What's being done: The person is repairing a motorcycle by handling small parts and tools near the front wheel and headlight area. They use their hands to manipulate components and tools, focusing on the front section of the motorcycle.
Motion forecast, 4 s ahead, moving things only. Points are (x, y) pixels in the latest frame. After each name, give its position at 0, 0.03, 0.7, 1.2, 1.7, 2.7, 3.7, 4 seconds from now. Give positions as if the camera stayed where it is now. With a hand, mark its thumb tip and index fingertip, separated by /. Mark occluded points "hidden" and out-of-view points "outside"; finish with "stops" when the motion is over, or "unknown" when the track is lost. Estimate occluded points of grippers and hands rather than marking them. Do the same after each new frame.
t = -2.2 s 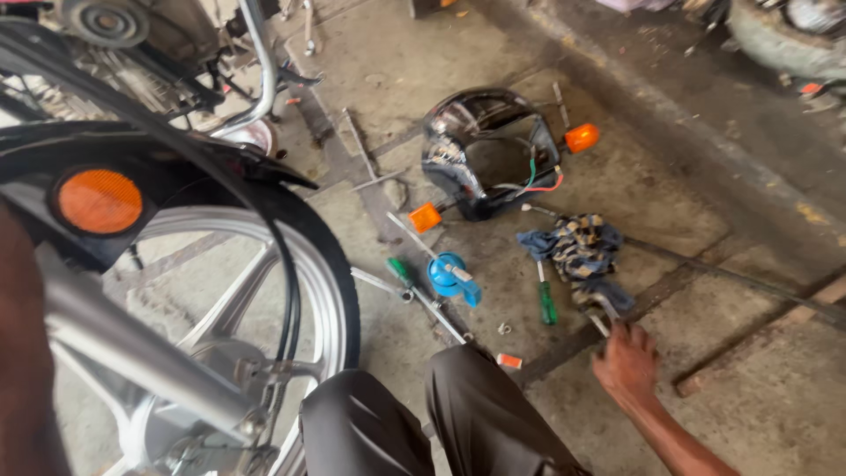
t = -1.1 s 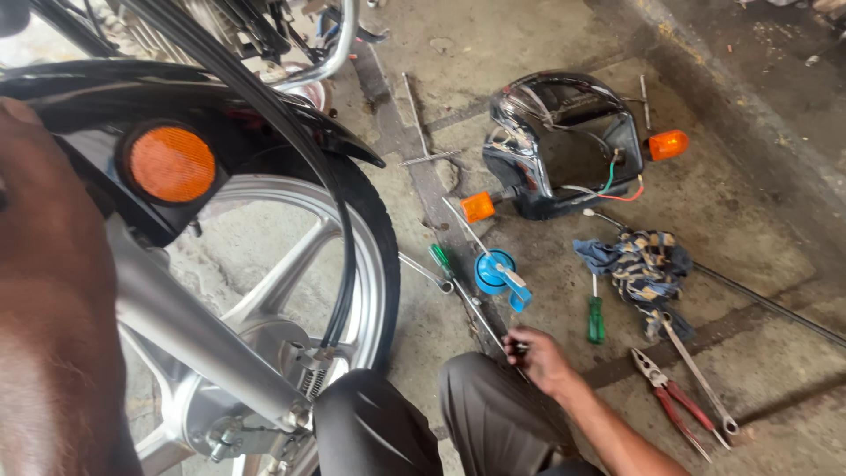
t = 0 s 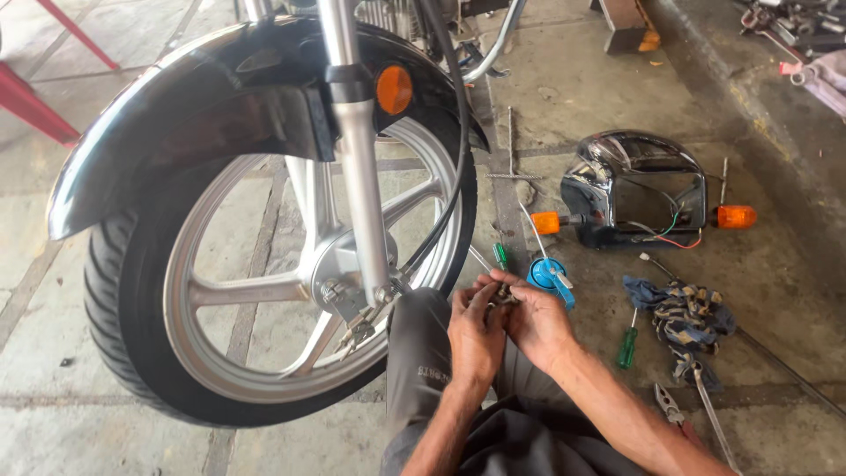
small metal bolt with washers: (502, 295) (503, 300) (501, 325) (511, 333) (515, 330) (539, 327) (527, 322) (522, 327)
left hand: (499, 308)/(494, 284) (498, 312)/(493, 288) (498, 330)/(485, 302) (507, 334)/(491, 304) (507, 332)/(496, 310) (491, 317)/(495, 316) (494, 312)/(517, 320) (503, 322)/(516, 320)
right hand: (515, 288)/(495, 273) (516, 291)/(494, 277) (516, 318)/(507, 306) (522, 327)/(513, 326) (522, 325)/(518, 328) (539, 311)/(523, 301) (532, 317)/(520, 315) (526, 315)/(524, 322)

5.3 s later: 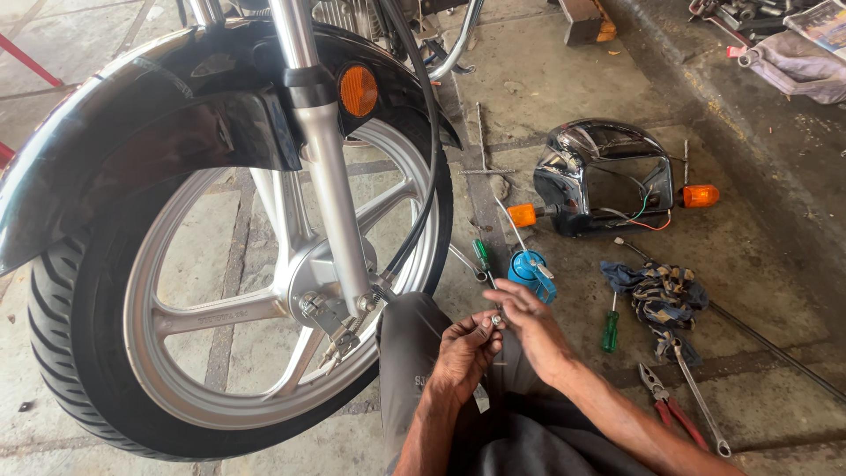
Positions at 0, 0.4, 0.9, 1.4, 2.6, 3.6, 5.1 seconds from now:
small metal bolt with washers: (497, 321) (499, 318) (514, 307) (511, 306) (504, 316) stops
left hand: (488, 319)/(498, 316) (486, 319)/(495, 312) (483, 323)/(485, 303) (463, 305)/(487, 315) (474, 310)/(490, 309) (477, 312)/(489, 312) (490, 318)/(493, 310)
right hand: (505, 306)/(494, 285) (502, 323)/(499, 314) (522, 312)/(514, 299) (519, 309)/(512, 299) (510, 323)/(505, 312) (509, 325)/(512, 318) (513, 316)/(502, 302)

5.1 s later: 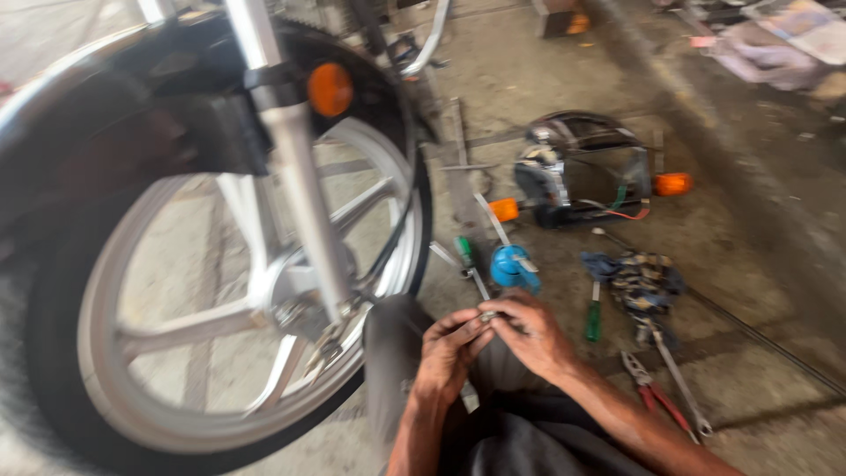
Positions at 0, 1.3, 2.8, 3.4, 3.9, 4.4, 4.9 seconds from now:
small metal bolt with washers: (490, 316) (520, 304) (506, 318) (495, 326) (495, 322) (514, 313) (505, 310)
left hand: (472, 322)/(474, 313) (482, 322)/(483, 308) (482, 320)/(489, 313) (485, 322)/(493, 334) (486, 322)/(498, 320) (476, 320)/(481, 315) (478, 321)/(484, 310)
right hand: (494, 319)/(482, 306) (533, 307)/(528, 299) (517, 319)/(509, 308) (497, 337)/(485, 324) (499, 330)/(494, 316) (519, 304)/(509, 302) (516, 308)/(510, 311)

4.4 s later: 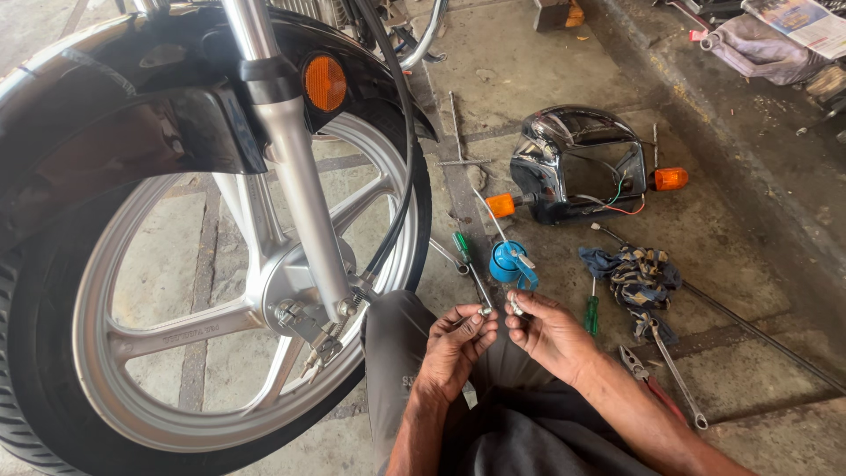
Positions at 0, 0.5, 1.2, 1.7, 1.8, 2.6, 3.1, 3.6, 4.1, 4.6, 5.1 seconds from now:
small metal bolt with washers: (516, 308) (507, 306) (494, 314) (498, 318) (499, 318) (516, 308) (499, 316) (497, 313) (494, 315) (491, 315) hidden
left hand: (477, 316)/(482, 310) (479, 316)/(485, 306) (484, 318)/(491, 307) (487, 320)/(491, 311) (487, 320)/(491, 311) (476, 311)/(486, 312) (489, 315)/(498, 319) (487, 316)/(496, 316) (487, 318)/(497, 313) (484, 318)/(496, 317) (477, 312)/(485, 308)
right hand: (521, 299)/(510, 297) (517, 303)/(511, 306) (505, 314)/(504, 309) (501, 326)/(498, 318) (501, 326)/(499, 318) (513, 314)/(502, 306) (498, 326)/(493, 312) (508, 313)/(500, 304) (503, 314)/(500, 313) (493, 321)/(491, 315) (509, 318)/(509, 313)

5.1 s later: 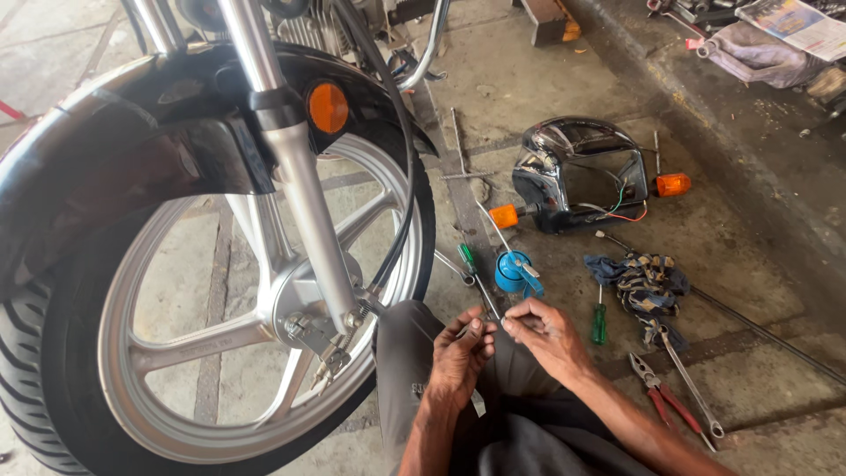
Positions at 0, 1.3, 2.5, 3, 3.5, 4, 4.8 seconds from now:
small metal bolt with washers: hidden (601, 286) (606, 239) (597, 234) (574, 240) hidden hidden
small metal nut and washer: hidden (536, 296) (574, 241) (566, 237) (545, 258) (531, 291) (545, 275)
left hand: (475, 319)/(483, 315) (523, 306)/(532, 289) (567, 248)/(574, 237) (562, 244)/(565, 234) (548, 263)/(546, 261) (534, 292)/(529, 289) (552, 264)/(551, 256)
right hand: (507, 324)/(507, 319) (619, 296)/(607, 280) (620, 245)/(606, 232) (609, 237)/(596, 228) (583, 240)/(578, 236) (549, 270)/(547, 265) (585, 235)/(588, 228)

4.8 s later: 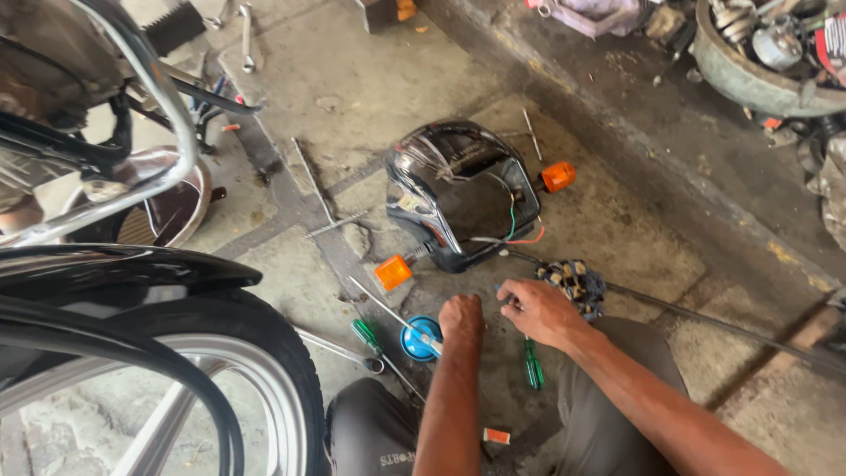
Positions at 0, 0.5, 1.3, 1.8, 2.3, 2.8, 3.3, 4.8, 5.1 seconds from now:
small metal nut and washer: (475, 349) (480, 329) (480, 329) (480, 329) (480, 329) (480, 329) hidden hidden hidden
left hand: (478, 322)/(475, 311) (468, 321)/(469, 309) (479, 328)/(485, 308) (461, 325)/(468, 311) (476, 323)/(482, 310) (463, 292)/(462, 280) (481, 323)/(480, 316) (399, 343)/(397, 309) (303, 358)/(280, 319)
right hand: (503, 310)/(503, 297) (507, 309)/(507, 296) (510, 306)/(512, 295) (507, 307)/(508, 297) (507, 308)/(508, 298) (511, 308)/(511, 298) (513, 307)/(513, 297) (507, 340)/(503, 328) (483, 362)/(478, 350)

